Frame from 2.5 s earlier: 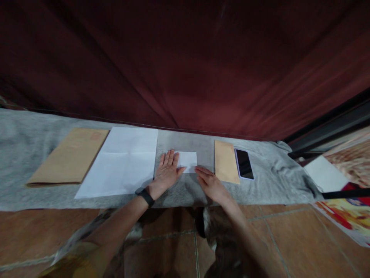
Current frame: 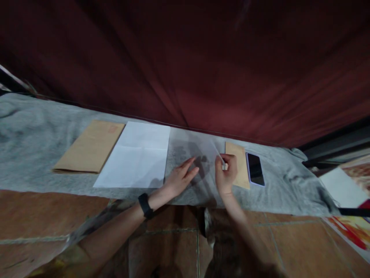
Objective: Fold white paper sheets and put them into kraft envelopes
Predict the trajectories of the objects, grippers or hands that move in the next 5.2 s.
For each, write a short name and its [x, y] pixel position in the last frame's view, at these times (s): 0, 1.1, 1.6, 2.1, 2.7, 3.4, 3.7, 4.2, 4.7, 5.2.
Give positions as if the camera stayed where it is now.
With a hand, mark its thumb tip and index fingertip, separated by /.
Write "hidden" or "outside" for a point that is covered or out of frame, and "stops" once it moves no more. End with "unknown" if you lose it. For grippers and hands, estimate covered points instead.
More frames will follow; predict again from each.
folded white paper sheet: [214, 152] [196, 165] stops
left hand: [197, 168]/[196, 159] [184, 161]/[186, 155] [184, 162]/[185, 158] [183, 163]/[182, 157] [191, 182]/[192, 169] [194, 193]/[187, 170] [191, 188]/[183, 168] [192, 174]/[192, 161] [192, 175]/[191, 161] [194, 175]/[188, 159]
right hand: [219, 158]/[218, 158] [195, 170]/[191, 162] [193, 171]/[192, 160] [191, 173]/[191, 163] [193, 173]/[191, 163] [200, 173]/[202, 161] [203, 174]/[205, 162] [193, 173]/[194, 161] [195, 172]/[197, 161] [198, 173]/[204, 161]

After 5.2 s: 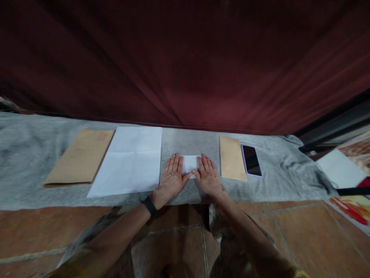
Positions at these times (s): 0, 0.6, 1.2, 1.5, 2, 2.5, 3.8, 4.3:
left hand: [190, 174]/[182, 158] [189, 175]/[182, 159] [182, 174]/[180, 160] [182, 175]/[181, 161] [180, 186]/[185, 174] [180, 191]/[184, 182] [188, 193]/[186, 179] [188, 197]/[186, 179]
right hand: [194, 171]/[199, 158] [198, 172]/[203, 159] [201, 172]/[205, 159] [189, 176]/[186, 164] [190, 175]/[181, 168] [178, 176]/[173, 171] [187, 186]/[184, 174] [204, 189]/[201, 175]

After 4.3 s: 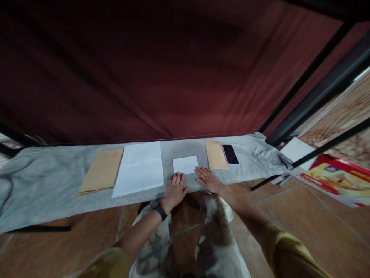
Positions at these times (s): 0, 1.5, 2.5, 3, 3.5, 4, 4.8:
kraft envelope: [102, 170] [102, 170] [102, 170] [102, 170] [102, 170] [101, 170] [126, 172]
left hand: [187, 187]/[183, 175] [189, 189]/[183, 176] [188, 191]/[181, 178] [185, 191]/[181, 179] [107, 178]/[92, 177] [100, 179]/[85, 185] [142, 182]/[133, 189]
right hand: [198, 180]/[195, 171] [199, 179]/[196, 170] [188, 174]/[187, 166] stops

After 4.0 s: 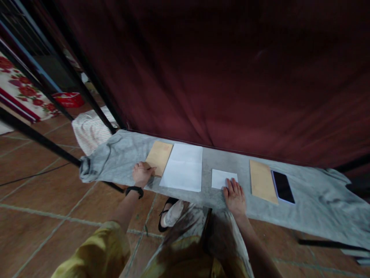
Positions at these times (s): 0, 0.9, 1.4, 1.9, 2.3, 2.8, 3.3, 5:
kraft envelope: [157, 158] [177, 168] [189, 178] [191, 179] [192, 180] [196, 184] [199, 185] [205, 190]
left hand: [156, 165]/[146, 166] [186, 181]/[179, 185] [205, 188]/[200, 189] unknown
right hand: [226, 190]/[228, 181] [226, 189]/[229, 180] [228, 187]/[228, 179] [210, 184]/[207, 186] [211, 188]/[211, 189] [216, 192]/[214, 192] [220, 192]/[219, 192] unknown

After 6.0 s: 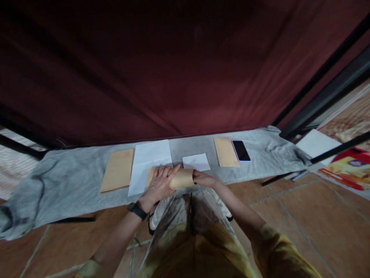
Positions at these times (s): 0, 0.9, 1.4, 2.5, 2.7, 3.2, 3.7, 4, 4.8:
folded white paper sheet: [196, 163] [196, 163] [196, 163] [195, 163] [195, 162] [199, 161] [193, 171] stops
kraft envelope: [171, 178] [163, 174] [160, 174] [161, 174] [161, 174] [161, 174] [160, 175] [160, 175] [170, 173]
left hand: [174, 189]/[179, 166] [167, 186]/[166, 161] [164, 187]/[163, 162] [164, 187]/[165, 163] [164, 187]/[165, 163] [164, 188]/[165, 163] [164, 187]/[165, 163] [164, 186]/[166, 163] [172, 185]/[173, 161]
right hand: [186, 174]/[186, 173] [198, 169]/[192, 165] [191, 172]/[184, 168] [203, 164]/[206, 159] [204, 164]/[205, 160] [208, 164]/[209, 164] [201, 169]/[201, 169] [202, 166]/[201, 166] [193, 169]/[191, 170]

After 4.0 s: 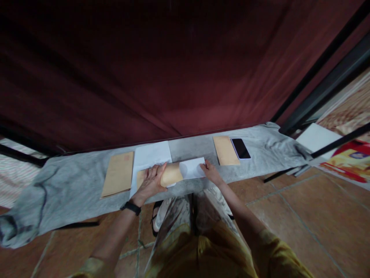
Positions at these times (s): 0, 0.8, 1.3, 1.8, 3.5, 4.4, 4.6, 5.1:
kraft envelope: [160, 177] [170, 175] [173, 174] [175, 173] [190, 161] stops
left hand: [165, 188]/[165, 164] [173, 187]/[173, 162] [177, 186]/[177, 162] [179, 185]/[180, 161] [190, 176]/[183, 170] [189, 185]/[191, 178] [187, 181]/[189, 178] [186, 180]/[188, 177]
right hand: [202, 166]/[201, 166] [193, 169]/[191, 170] [193, 170]/[191, 171] [196, 169]/[197, 168] [199, 172]/[202, 173] [198, 181]/[194, 177] [199, 179]/[196, 178] [199, 175]/[197, 176]

